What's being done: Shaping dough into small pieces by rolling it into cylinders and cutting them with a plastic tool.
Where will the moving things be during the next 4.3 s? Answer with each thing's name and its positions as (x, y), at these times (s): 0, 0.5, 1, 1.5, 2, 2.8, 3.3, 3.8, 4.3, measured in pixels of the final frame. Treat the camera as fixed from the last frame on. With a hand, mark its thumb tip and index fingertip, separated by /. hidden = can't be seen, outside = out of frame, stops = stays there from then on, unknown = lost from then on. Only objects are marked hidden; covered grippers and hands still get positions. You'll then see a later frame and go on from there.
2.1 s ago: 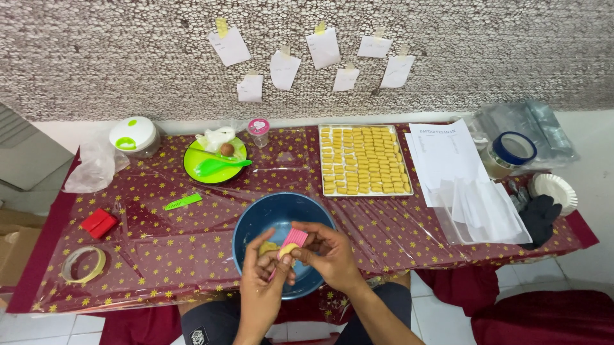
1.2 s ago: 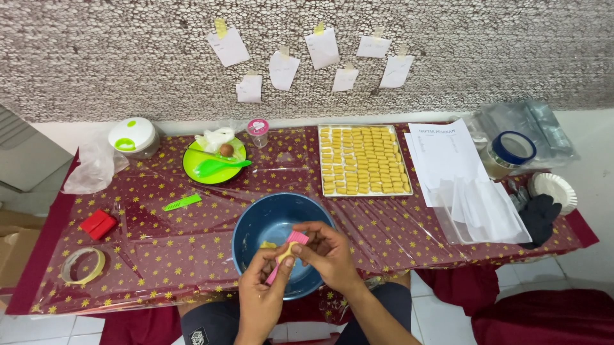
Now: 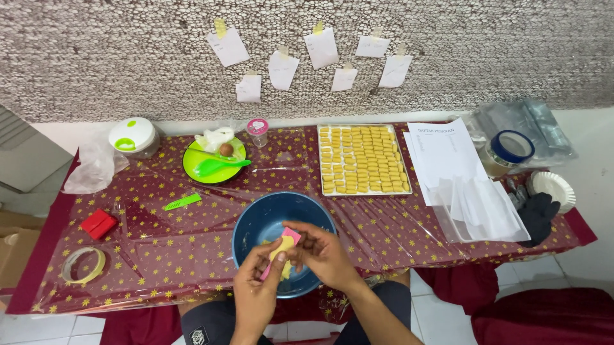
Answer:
left hand: (283, 256)/(283, 244) (288, 259)/(290, 246) (288, 260)/(291, 244) (287, 252)/(293, 253) (289, 254)/(297, 255) (282, 248)/(297, 252) (286, 253)/(290, 263) (269, 244)/(287, 242) (276, 243)/(287, 241)
right hand: (287, 253)/(282, 226) (291, 246)/(283, 228) (294, 235)/(289, 243) (288, 239)/(285, 240) (288, 238)/(291, 246) (285, 243)/(291, 247) (288, 241)/(292, 252) (290, 241)/(283, 223) (279, 255)/(278, 228)

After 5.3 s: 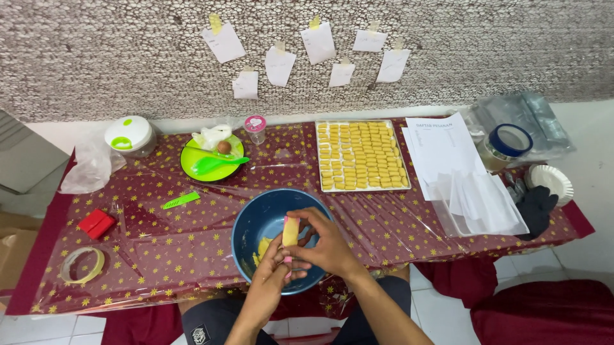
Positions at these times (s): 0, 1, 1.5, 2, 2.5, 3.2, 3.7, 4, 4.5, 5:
pink ridged plastic paddle: (289, 240) (295, 241) (299, 245) (299, 249) (300, 250) (298, 254) (298, 255) (300, 256) (299, 257) (290, 253)
small yellow dough piece: (291, 232) (297, 231) (303, 230) (305, 231) (307, 232) (306, 240) (306, 241) (309, 242) (310, 244) (299, 235)
left hand: (289, 260)/(286, 230) (290, 263)/(293, 234) (291, 266)/(286, 234) (291, 266)/(291, 236) (291, 268)/(298, 239) (290, 268)/(303, 247) (291, 265)/(303, 246) (291, 269)/(304, 248) (288, 269)/(303, 253) (282, 265)/(293, 246)
right hand: (285, 248)/(285, 216) (285, 242)/(287, 221) (286, 237)/(291, 212) (288, 232)/(291, 213) (288, 233)/(289, 216) (291, 231)/(292, 216) (298, 222)/(293, 218) (293, 225)/(293, 219) (295, 228)/(291, 230) (296, 240)/(297, 231)

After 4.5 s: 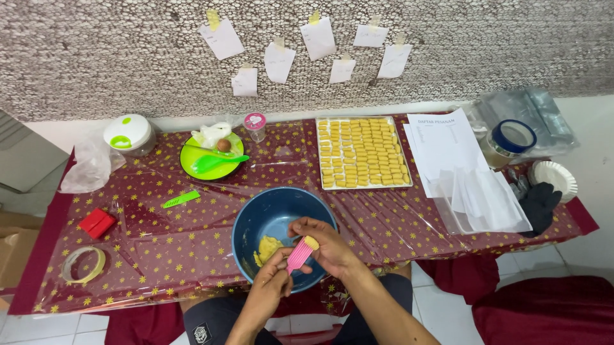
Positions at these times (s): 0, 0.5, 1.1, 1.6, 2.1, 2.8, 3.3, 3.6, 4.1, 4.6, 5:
pink ridged plastic paddle: (299, 256) (290, 252) (292, 254) (276, 243) (275, 242) (251, 229) (266, 220) (277, 229) stops
small yellow dough piece: (311, 242) (300, 233) (308, 238) (330, 184) (335, 160) hidden hidden hidden hidden hidden hidden
small yellow dough piece: hidden hidden hidden hidden hidden hidden hidden hidden hidden (286, 248) (292, 232)
large lump of yellow dough: (270, 250) (270, 250) (270, 250) (270, 250) (270, 250) (270, 250) (277, 256) (281, 261) (283, 261) (279, 263) (282, 257)
left hand: (289, 268)/(303, 252) (283, 264)/(293, 244) (277, 265)/(291, 245) (265, 254)/(276, 238) (263, 257)/(274, 239) (249, 238)/(257, 230) (265, 241)/(281, 229) (277, 260)/(282, 246) (287, 259)/(281, 245) (283, 255)/(281, 251) (278, 259)/(280, 249)
right hand: (295, 227)/(291, 229) (296, 239)/(297, 230) (309, 234)/(299, 235) (334, 186)/(329, 179) (330, 163)/(329, 158) (303, 192)/(301, 189) (296, 257)/(287, 252) (289, 266)/(288, 257) (282, 259)/(283, 253) (284, 255)/(284, 252) (297, 229)/(291, 226)

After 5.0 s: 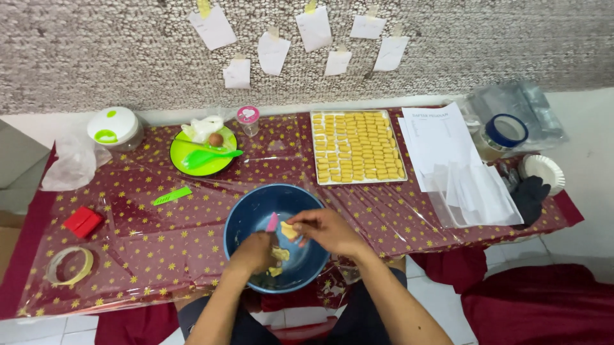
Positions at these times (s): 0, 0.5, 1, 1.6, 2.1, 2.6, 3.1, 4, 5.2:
pink ridged plastic paddle: (272, 225) (249, 215) (264, 208) (249, 213) (276, 225) (293, 232) (261, 217) (259, 218) (245, 211)
small yellow dough piece: (290, 230) hidden hidden hidden hidden hidden hidden hidden (255, 253)
left hand: (274, 256)/(276, 247) (253, 216)/(259, 201) (243, 227)/(274, 194) (231, 227)/(262, 194) (244, 231)/(268, 206) (261, 236)/(270, 209) (234, 239)/(260, 206) (235, 233)/(266, 203) (229, 217)/(256, 194)
right hand: (295, 227)/(288, 224) (268, 256)/(259, 247) (253, 322)/(213, 254) (262, 312)/(224, 237) (255, 314)/(227, 232) (260, 294)/(230, 225) (253, 332)/(215, 256) (255, 321)/(222, 249) (256, 259)/(252, 239)

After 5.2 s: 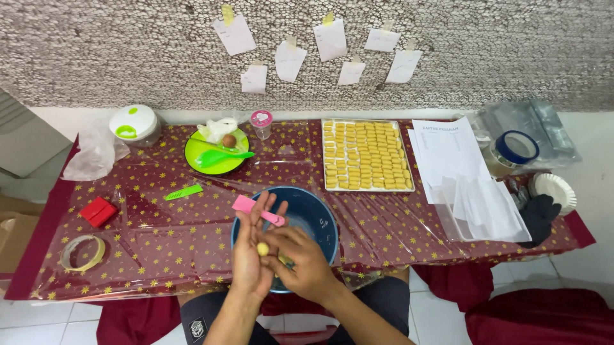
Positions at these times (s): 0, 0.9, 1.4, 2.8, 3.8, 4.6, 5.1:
pink ridged plastic paddle: (255, 209) (286, 234) (294, 235) (288, 237) (289, 238) (288, 241) (290, 247)
small yellow dough piece: (263, 249) (281, 242) (289, 239) (288, 239) (287, 239) (286, 243) (290, 245)
left hand: (240, 213)/(267, 193) (280, 242)/(293, 227) (285, 242)/(296, 237) (287, 247)/(290, 233) (287, 244)/(295, 246) (288, 248)/(293, 250) (289, 249)/(298, 253)
right hand: (264, 256)/(261, 236) (292, 242)/(283, 237) (286, 248)/(292, 216) (281, 240)/(285, 220) (287, 240)/(284, 221) (289, 238)/(284, 224) (294, 231)/(290, 233)

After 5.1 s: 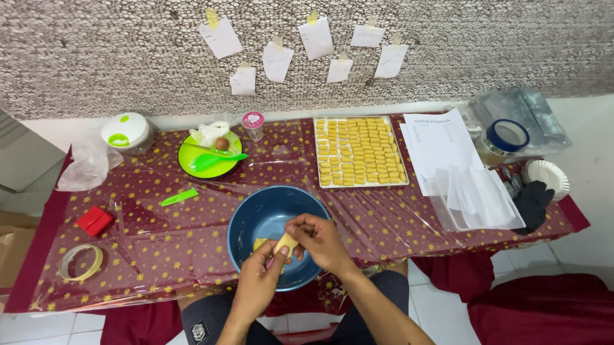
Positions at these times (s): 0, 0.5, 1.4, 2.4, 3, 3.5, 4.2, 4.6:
pink ridged plastic paddle: (285, 246) (282, 242) (283, 245) (266, 240) (278, 239) (283, 243) stops
small yellow dough piece: (285, 244) (282, 241) (283, 244) (267, 239) (276, 243) (281, 249) stops
left hand: (284, 248)/(293, 252) (280, 247)/(287, 253) (282, 249)/(286, 253) (254, 240)/(272, 249) (281, 249)/(287, 257) (286, 253)/(291, 261) (281, 249)/(287, 264) (285, 250)/(292, 263)
right hand: (288, 230)/(284, 232) (288, 241)/(279, 224) (287, 230)/(284, 231) (279, 238)/(273, 214) (280, 235)/(277, 224) (279, 238)/(282, 230) (286, 230)/(283, 234) (282, 234)/(287, 238)

